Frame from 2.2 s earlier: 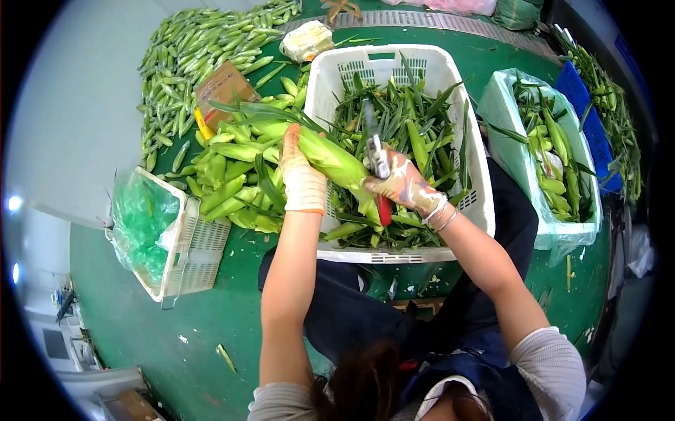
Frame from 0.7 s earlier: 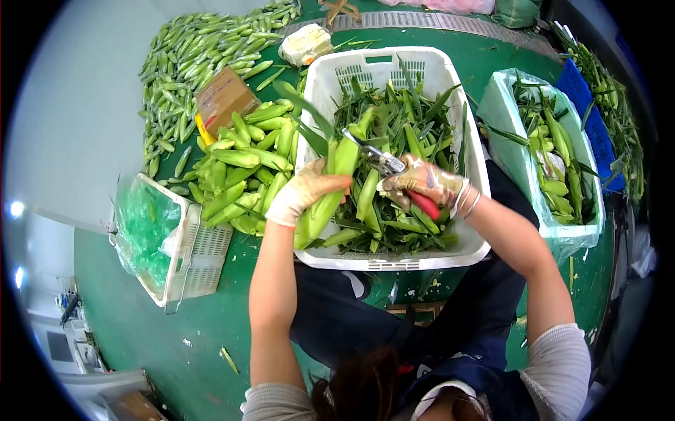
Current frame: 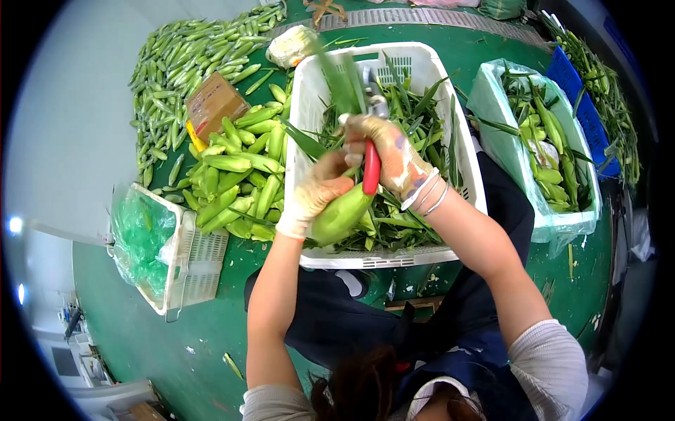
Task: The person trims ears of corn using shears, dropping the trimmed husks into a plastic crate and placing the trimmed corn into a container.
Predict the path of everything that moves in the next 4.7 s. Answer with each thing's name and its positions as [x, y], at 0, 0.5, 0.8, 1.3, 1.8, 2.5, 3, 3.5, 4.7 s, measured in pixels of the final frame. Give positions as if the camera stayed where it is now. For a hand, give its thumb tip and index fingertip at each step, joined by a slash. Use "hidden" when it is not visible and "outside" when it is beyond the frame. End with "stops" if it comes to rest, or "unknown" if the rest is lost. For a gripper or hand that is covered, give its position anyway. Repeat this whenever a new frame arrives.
red-handled shears: [376, 121] [385, 118] [415, 122] [551, 150] [564, 174] [560, 155] [520, 126] [441, 176] [421, 210]
ear of corn: [343, 208] [299, 176] [218, 166] hidden hidden hidden hidden hidden hidden
ear of corn: hidden hidden hidden hidden [545, 177] [550, 150] [467, 97] [394, 148] [368, 192]
left hand: [351, 176]/[357, 156] [246, 166]/[261, 161] [189, 188]/[197, 187] [187, 145]/[195, 145] [282, 186]/[281, 191] [294, 164]/[291, 164] [477, 128]/[461, 86] [387, 165]/[387, 130] [387, 175]/[375, 161]
right hand: [351, 120]/[345, 130] [395, 78]/[397, 89] [401, 120]/[413, 116] [541, 143]/[548, 155] [561, 168]/[560, 177] [555, 145]/[559, 150] [504, 139]/[517, 107] [431, 197]/[447, 176] [409, 232]/[416, 198]

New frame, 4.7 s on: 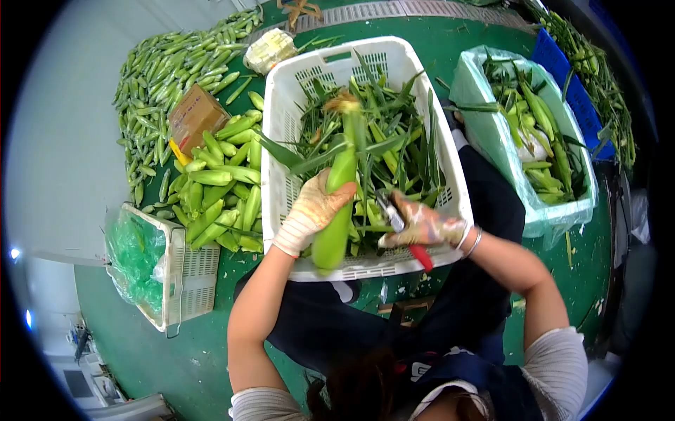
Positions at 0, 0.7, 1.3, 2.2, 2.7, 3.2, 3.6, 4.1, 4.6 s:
red-handled shears: [397, 219] [403, 194] [538, 161] [454, 172] [354, 192] [357, 194] [371, 187] [371, 208] [548, 158]
ear of corn: [337, 205] [299, 227] hidden hidden hidden hidden hidden hidden hidden
ear of corn: hidden hidden hidden [367, 138] [282, 152] [284, 183] [302, 213] [299, 227] [190, 177]
left hand: [355, 187]/[344, 171] [318, 208]/[321, 201] [162, 164]/[159, 171] [338, 117]/[344, 117] [263, 153]/[266, 147] [288, 168]/[297, 161] [308, 199]/[329, 201] [288, 226]/[327, 208] [179, 157]/[181, 160]
right hand: [383, 245]/[392, 205] [393, 213]/[407, 222] [542, 176]/[546, 162] [426, 193]/[438, 161] [329, 208]/[341, 191] [349, 227]/[360, 188] [360, 214]/[353, 196] [369, 242]/[359, 233] [541, 166]/[547, 165]

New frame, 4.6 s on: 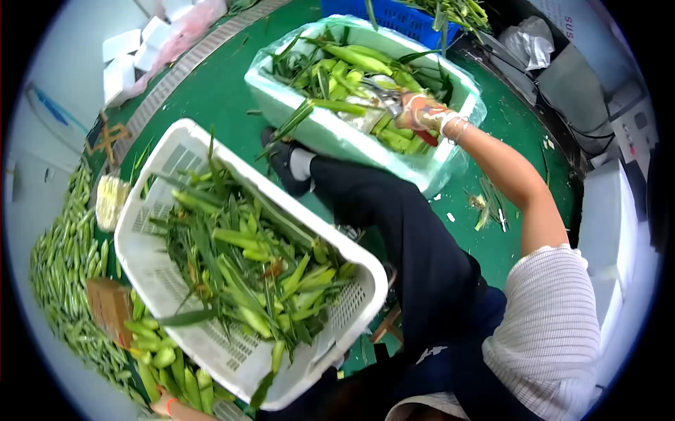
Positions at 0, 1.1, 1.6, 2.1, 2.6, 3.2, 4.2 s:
red-handled shears: [399, 108] [223, 224] [238, 368] [283, 353] [230, 380] [205, 351] [268, 205]
ear of corn: hidden [212, 356] [171, 354] [190, 384] [208, 403] [214, 403] hidden
left hand: [129, 376]/[132, 374] [189, 327]/[181, 311] [144, 383]/[146, 367] [154, 373]/[153, 366] [210, 390]/[201, 383] [196, 391]/[190, 376] [163, 404]/[167, 404]
right hand: [397, 125]/[402, 115] [219, 283]/[207, 253] [244, 387]/[227, 344] [280, 376]/[283, 354] [254, 408]/[233, 367] [221, 383]/[223, 357] [257, 230]/[275, 178]

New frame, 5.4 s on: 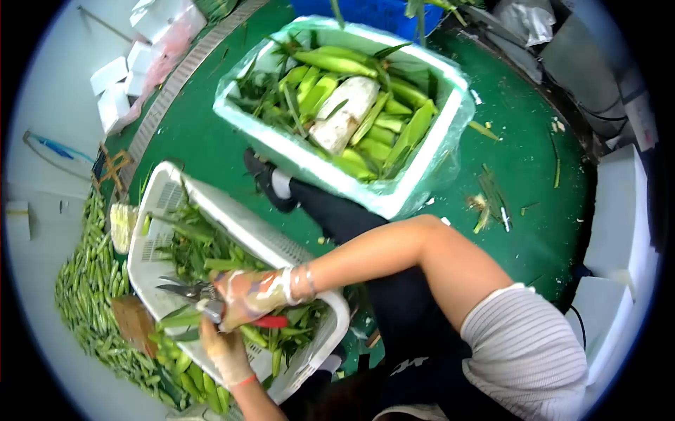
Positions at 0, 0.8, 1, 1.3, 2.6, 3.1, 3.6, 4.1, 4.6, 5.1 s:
red-handled shears: [216, 303] [369, 77] [376, 77] [376, 69] hidden [210, 155] [406, 96] [348, 52] [220, 336] [219, 339]
ear of corn: [411, 137] hidden hidden hidden hidden hidden [409, 149] [335, 88] [184, 329] [201, 333]
left hand: [219, 314]/[212, 297] [219, 334]/[214, 334] [225, 330]/[220, 329] [237, 331]/[231, 329] [240, 400]/[242, 395] [249, 398]/[248, 392] [222, 352]/[222, 349] [222, 344]/[218, 337] [206, 359]/[178, 351] [217, 374]/[190, 359]
right hand: [229, 326]/[224, 288] [358, 77]/[380, 73] [362, 78]/[377, 79] [370, 77]/[374, 73] unknown

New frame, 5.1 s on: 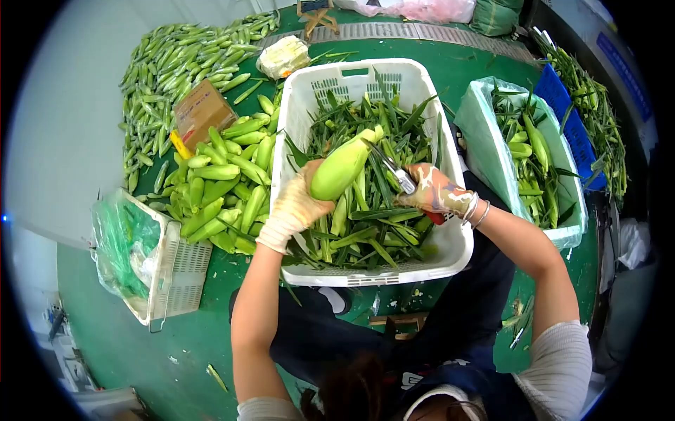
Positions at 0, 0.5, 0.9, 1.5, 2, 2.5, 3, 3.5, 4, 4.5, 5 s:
red-handled shears: [405, 181] [412, 174] [422, 183] [401, 189] [391, 166] [386, 208] [398, 188] [551, 185] [510, 151] [573, 141] [405, 203]
ear of corn: [341, 166] [355, 158] [368, 156] [356, 188] [339, 194] [294, 165] [309, 204] [191, 161] hidden hidden hidden
ear of corn: hidden hidden hidden hidden hidden hidden hidden [528, 144] [514, 139] [530, 158] [315, 178]
left hand: [329, 202]/[326, 167] [345, 160]/[346, 136] [363, 169]/[371, 161] [354, 170]/[367, 166] [334, 183]/[349, 172] [303, 169]/[287, 150] [320, 200]/[320, 182] [191, 160]/[179, 166] [288, 128]/[288, 135] [452, 160]/[449, 128] [341, 183]/[317, 156]
right hand: [400, 202]/[413, 186] [389, 195]/[393, 179] [396, 185]/[405, 182] [375, 203]/[373, 181] [363, 177]/[364, 169] [378, 225]/[392, 194] [394, 215]/[402, 215] [541, 189]/[548, 189] [507, 148]/[508, 153] [560, 157]/[549, 146] [401, 221]/[411, 188]

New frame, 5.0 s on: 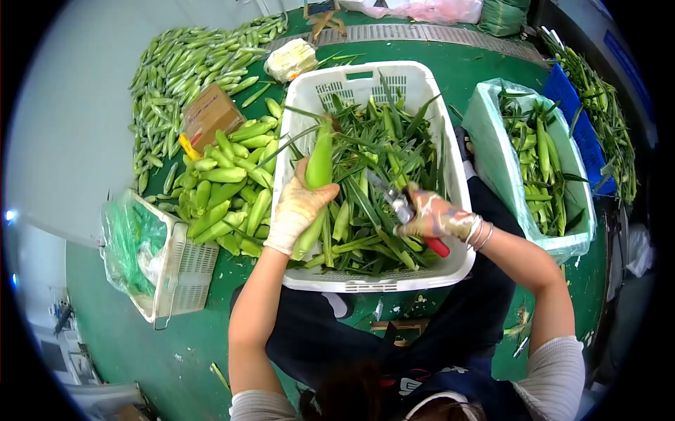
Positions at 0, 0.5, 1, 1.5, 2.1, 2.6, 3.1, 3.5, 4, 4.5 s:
red-handled shears: [404, 210] [392, 181] [357, 137] [379, 196] [359, 195] [376, 125] [447, 180] [540, 154] [546, 159] [425, 176]
ear of corn: [315, 184] [299, 195] [319, 209] [240, 173] [286, 194] [273, 216] [174, 185] hidden hidden hidden
ear of corn: [543, 147] [543, 147] [543, 147] [543, 147] [543, 147] [543, 147] [543, 147] [543, 147] [536, 150] [380, 179]
left hand: [338, 189]/[316, 162] [317, 199]/[305, 170] [301, 168]/[309, 172] [190, 184]/[208, 173] [251, 158]/[268, 160] [229, 182]/[253, 185] [156, 194]/[163, 190] [267, 146]/[271, 153] [297, 175]/[298, 181] [341, 147]/[350, 146]
right hand: [399, 229]/[411, 195] [381, 203]/[392, 206] [340, 154]/[347, 146] [369, 212]/[382, 186] [335, 212]/[345, 193] [349, 132]/[361, 133] [437, 200]/[456, 173] [533, 148]/[534, 155] [543, 151]/[536, 155] [417, 198]/[425, 176]

